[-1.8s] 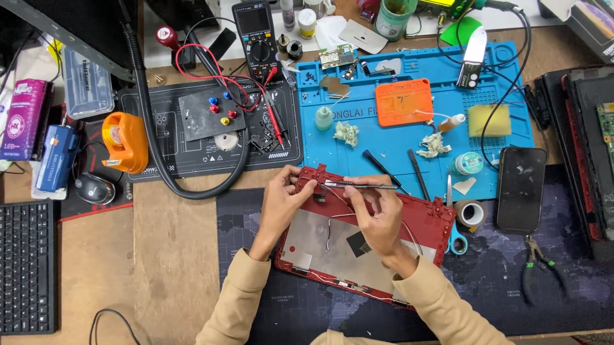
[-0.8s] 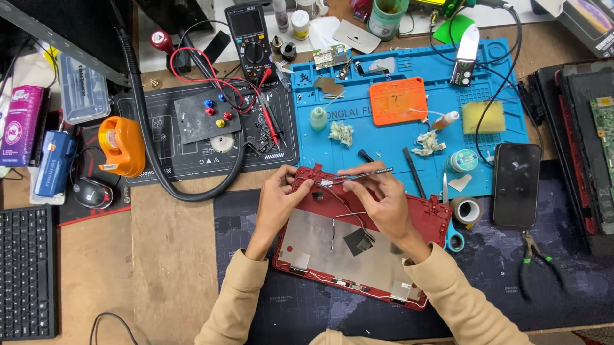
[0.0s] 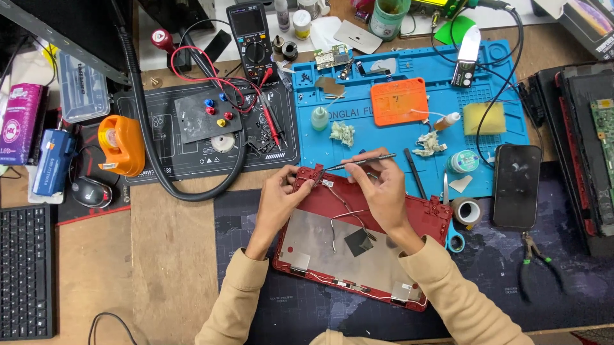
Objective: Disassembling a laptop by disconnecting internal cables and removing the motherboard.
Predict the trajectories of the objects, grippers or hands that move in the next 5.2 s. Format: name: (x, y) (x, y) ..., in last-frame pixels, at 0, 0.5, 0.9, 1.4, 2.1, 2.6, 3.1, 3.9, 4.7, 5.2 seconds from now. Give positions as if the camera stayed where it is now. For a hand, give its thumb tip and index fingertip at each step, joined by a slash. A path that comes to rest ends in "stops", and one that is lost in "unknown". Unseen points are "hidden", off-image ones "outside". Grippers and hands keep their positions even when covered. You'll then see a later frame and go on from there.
red laptop screen lid: (361, 240) (359, 241) (359, 241) (357, 244) (356, 243) (355, 245) (352, 248) (347, 250) (349, 251) (352, 251)
metal tweezers: (360, 162) (357, 160) (394, 155) (331, 170) (329, 167) (330, 171) (330, 171) (330, 170) (352, 177) (340, 193)
right hand: (349, 164)/(353, 161) (346, 165)/(348, 158) (388, 156)/(383, 151) (328, 182)/(332, 180) (324, 175)/(325, 173) (337, 175)/(322, 168) (330, 175)/(322, 172) (329, 175)/(325, 175) (343, 189)/(342, 188) (337, 203)/(341, 198)

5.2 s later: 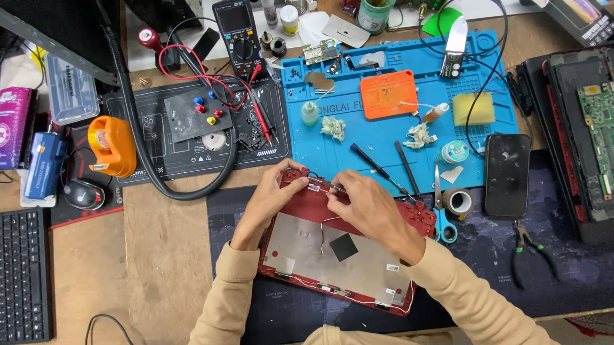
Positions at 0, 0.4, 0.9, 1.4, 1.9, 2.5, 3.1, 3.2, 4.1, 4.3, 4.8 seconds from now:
red laptop screen lid: (345, 243) (345, 244) (344, 244) (345, 243) (344, 243) (346, 242) (352, 227) (352, 227) (352, 229) stops
metal tweezers: (332, 186) (330, 182) (326, 189) (329, 175) (330, 175) (328, 185) (335, 178) (336, 178) (335, 181) (334, 183) (354, 182)
left hand: (307, 180)/(307, 173) (305, 185)/(305, 173) (298, 185)/(306, 175) (301, 185)/(307, 174) (304, 184)/(305, 173) (312, 185)/(305, 175) (302, 177)/(291, 162) (301, 175)/(288, 159) (309, 195)/(319, 183) (311, 194)/(318, 187) (320, 197)/(332, 178)
right hand: (330, 196)/(333, 192) (329, 191)/(329, 185) (325, 198)/(324, 190) (327, 183)/(327, 176) (328, 184)/(328, 177) (327, 190)/(324, 184) (338, 183)/(334, 175) (340, 183)/(336, 175) (337, 184)/(335, 178) (339, 188)/(335, 181) (355, 190)/(355, 183)

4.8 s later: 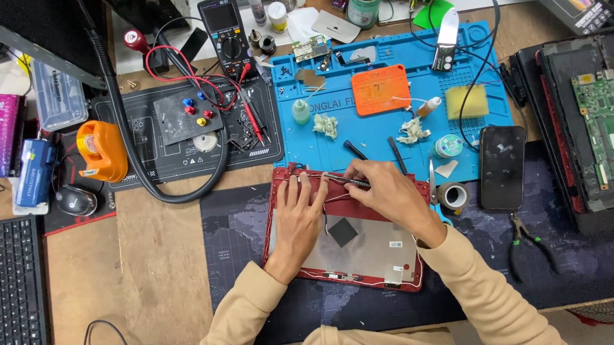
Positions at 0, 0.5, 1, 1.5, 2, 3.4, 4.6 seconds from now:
metal tweezers: (347, 180) (354, 175) (347, 181) (363, 176) (381, 185) (402, 180) (435, 194)
left hand: (314, 196)/(325, 177) (321, 201)/(335, 178) (324, 201)/(338, 183) (337, 204)/(342, 183) (358, 208)/(344, 180) (360, 207)/(358, 183) (297, 204)/(265, 181)
right hand: (348, 188)/(348, 181) (353, 182)/(353, 178) (350, 184)/(351, 179) (361, 180)/(356, 175) (379, 193)/(378, 183) (397, 186)/(394, 180) (425, 199)/(430, 182)

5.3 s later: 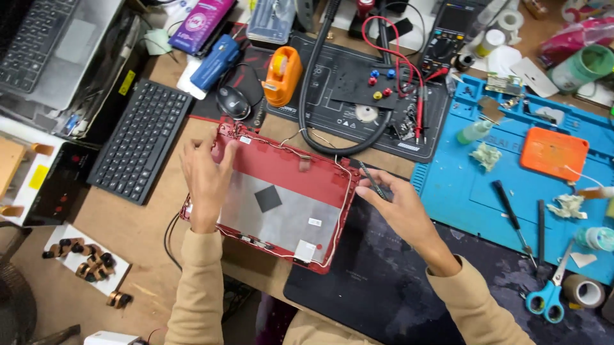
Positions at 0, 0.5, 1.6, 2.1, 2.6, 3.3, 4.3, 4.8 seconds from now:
red laptop screen lid: (272, 196) (241, 180) (250, 172) stops
metal tweezers: (372, 182) (328, 165) (373, 166) (464, 180) (467, 186) (470, 195) stops
left hand: (236, 143)/(217, 131) (207, 133)/(196, 122) (299, 132)/(286, 110) (419, 194)/(421, 175) (438, 201)/(433, 184) (516, 192)/(491, 201) outside outside
right hand: (359, 189)/(357, 170) (315, 174)/(320, 159) (375, 167)/(370, 163) (463, 186)/(468, 174) (470, 200)/(478, 189) (564, 233)/(559, 210) outside outside

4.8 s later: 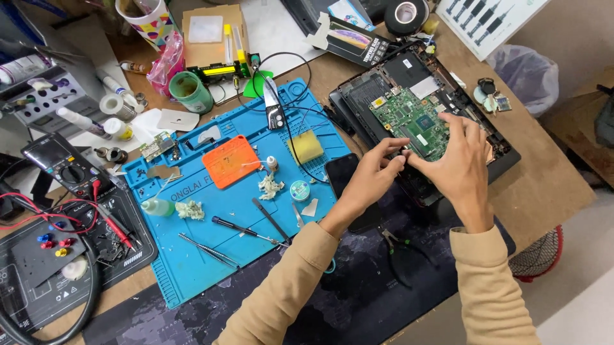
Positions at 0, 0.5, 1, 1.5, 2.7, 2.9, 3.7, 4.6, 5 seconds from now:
green laptop motherboard: (414, 125) (366, 150) (270, 218) (256, 229) (216, 241) (209, 245) (154, 292) (205, 259) (199, 261)
flat black pry tool: (272, 219) (272, 219) (272, 219) (272, 219) (272, 219) (272, 219) (272, 219) (264, 207) (278, 214)
left hand: (401, 159)/(409, 139) (372, 195)/(360, 143) (273, 274)/(227, 208) (260, 265)/(221, 213) (206, 283)/(119, 247) (195, 292)/(120, 255) (157, 332)/(112, 284) (203, 294)/(175, 241) (206, 293)/(169, 239)
right hand: (410, 157)/(442, 115) (359, 202)/(389, 156) (297, 258)/(285, 227) (279, 237)/(276, 236) (262, 233)/(261, 216) (258, 234)/(255, 219) (204, 262)/(201, 249) (252, 214)/(255, 212) (267, 191)/(276, 171)

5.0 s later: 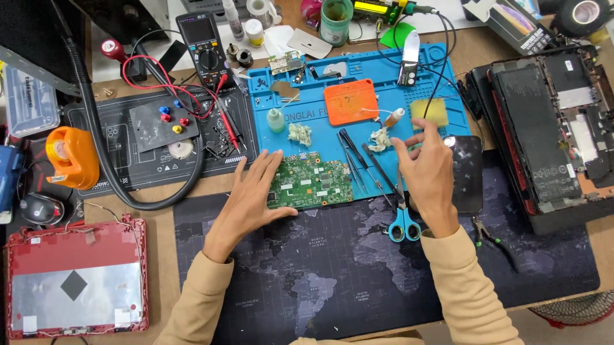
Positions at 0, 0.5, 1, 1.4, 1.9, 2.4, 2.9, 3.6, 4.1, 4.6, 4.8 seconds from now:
green laptop motherboard: (307, 182) (303, 182) (291, 179) stops
amber needle-tip flux bottle: (393, 119) (389, 120) (306, 146) (294, 151) (289, 157) stops
left hand: (299, 215)/(283, 152) (276, 176)/(257, 147) (249, 170)/(256, 153) (252, 170)/(256, 154) (250, 174)/(258, 153) stops
right hand: (396, 140)/(413, 123) (383, 124)/(392, 113) (302, 151)/(303, 134) (292, 154)/(288, 141) (286, 159)/(286, 152) stops

